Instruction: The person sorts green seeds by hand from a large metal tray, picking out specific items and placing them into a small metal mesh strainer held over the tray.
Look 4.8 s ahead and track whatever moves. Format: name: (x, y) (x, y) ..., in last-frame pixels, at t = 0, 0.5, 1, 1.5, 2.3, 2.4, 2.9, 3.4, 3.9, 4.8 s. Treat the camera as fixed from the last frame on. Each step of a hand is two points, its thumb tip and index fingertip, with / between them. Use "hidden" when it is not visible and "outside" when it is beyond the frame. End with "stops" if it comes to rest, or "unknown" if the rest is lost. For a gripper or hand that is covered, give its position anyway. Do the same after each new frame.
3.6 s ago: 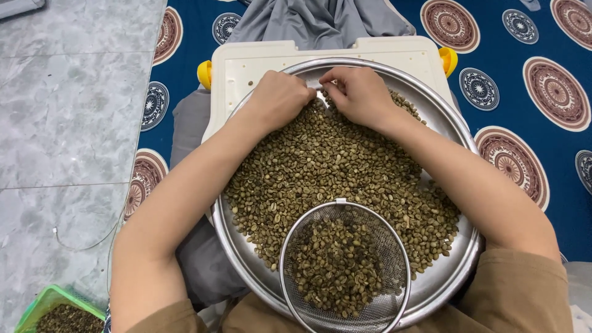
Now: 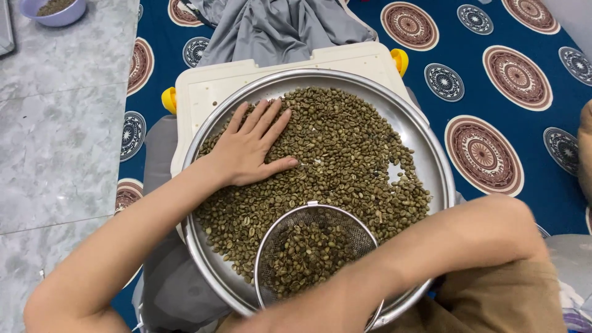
pile of green coffee beans: (319, 166) (314, 180) stops
left hand: (294, 158)/(288, 111) (311, 152)/(307, 150) (300, 137)/(297, 136) (276, 122)/(288, 127) (279, 138)/(285, 139) (280, 140)/(285, 141) (268, 117)/(272, 114) (266, 150)/(271, 150) (266, 133)/(265, 133) (268, 146)/(274, 144)

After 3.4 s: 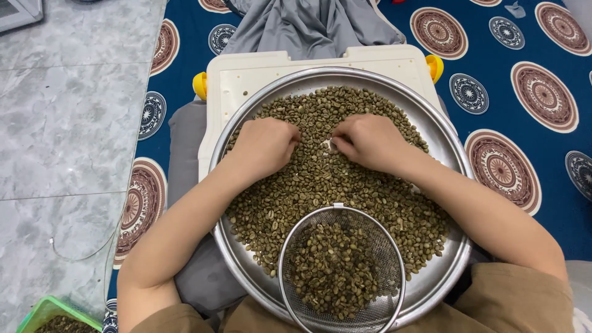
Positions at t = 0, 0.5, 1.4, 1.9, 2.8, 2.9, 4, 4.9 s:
left hand: (290, 140)/(294, 140) (292, 123)/(290, 122) (292, 136)/(298, 135) (286, 110)/(287, 113) (298, 131)/(294, 125) (293, 118)/(292, 118) (299, 133)/(297, 130) (311, 125)/(313, 123)
right hand: (338, 138)/(338, 139) (333, 137)/(322, 130) (336, 106)/(331, 113) (310, 127)/(301, 125) (323, 118)/(322, 118) (333, 101)/(328, 104) (339, 102)/(332, 103) (336, 119)/(332, 118)

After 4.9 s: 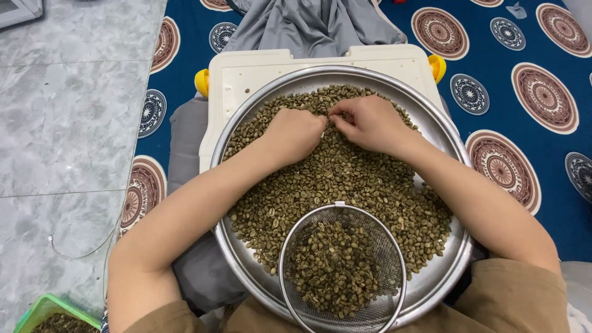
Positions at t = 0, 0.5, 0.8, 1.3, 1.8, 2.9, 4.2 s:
left hand: (313, 124)/(315, 123) (312, 101)/(314, 107) (299, 101)/(306, 100) (310, 113)/(318, 109) (317, 112)/(317, 105) (292, 90)/(306, 100) (307, 112)/(307, 110)
right hand: (339, 119)/(334, 118) (353, 130)/(347, 129) (352, 111)/(346, 106) (348, 118)/(349, 116) (344, 118)/(338, 114) (343, 114)/(343, 113) (335, 115)/(329, 113)

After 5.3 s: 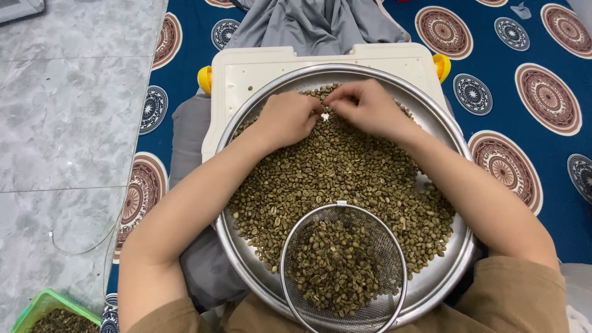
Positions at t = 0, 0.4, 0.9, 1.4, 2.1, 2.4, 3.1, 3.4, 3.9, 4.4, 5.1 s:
left hand: (312, 114)/(316, 115) (308, 113)/(312, 112) (311, 112)/(315, 110) (314, 101)/(312, 101) (321, 111)/(332, 112) (322, 113)/(323, 114) (317, 119)/(328, 121) (318, 116)/(323, 117) (317, 121)/(318, 123) (321, 120)/(324, 119) (320, 125)/(326, 126)
right hand: (337, 101)/(329, 105) (336, 110)/(333, 109) (353, 104)/(344, 102) (340, 116)/(342, 113) (356, 87)/(351, 90) (356, 98)/(345, 104) (359, 123)/(353, 122) (340, 123)/(331, 116) (334, 124)/(336, 121) (371, 86)/(364, 87) (352, 106)/(348, 110)

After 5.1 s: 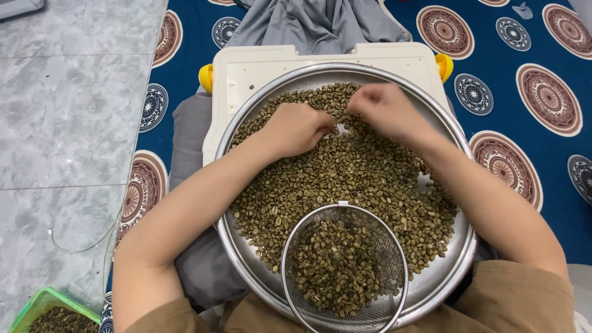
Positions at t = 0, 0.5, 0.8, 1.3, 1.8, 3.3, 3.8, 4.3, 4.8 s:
left hand: (321, 126)/(327, 127) (322, 121)/(325, 118) (324, 119)/(325, 117) (314, 100)/(320, 106) (320, 122)/(325, 124) (330, 132)/(337, 132) (328, 118)/(325, 120) (332, 133)/(340, 133) (338, 124)/(336, 124)
right hand: (353, 107)/(349, 111) (353, 132)/(345, 128) (353, 129)/(346, 129) (347, 119)/(344, 116) (343, 129)/(337, 124) (362, 98)/(361, 104) (348, 127)/(345, 121) (373, 89)/(369, 92) (358, 114)/(350, 121)

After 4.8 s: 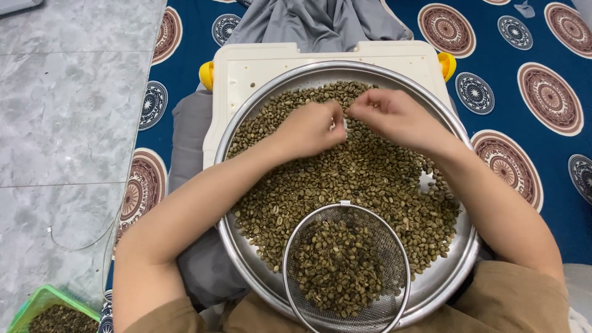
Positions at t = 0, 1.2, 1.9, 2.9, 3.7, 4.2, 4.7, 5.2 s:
left hand: (338, 124)/(336, 124) (324, 143)/(327, 143) (334, 157)/(333, 150) (329, 159)/(332, 158) (329, 133)/(327, 135) (310, 99)/(311, 105) (326, 170)/(329, 168) (325, 168)/(326, 165)
right hand: (358, 113)/(350, 121) (348, 154)/(345, 148) (360, 112)/(352, 113) (374, 131)/(369, 141) (333, 176)/(334, 174) (358, 123)/(351, 132) (355, 157)/(347, 160) (350, 166)/(349, 162)

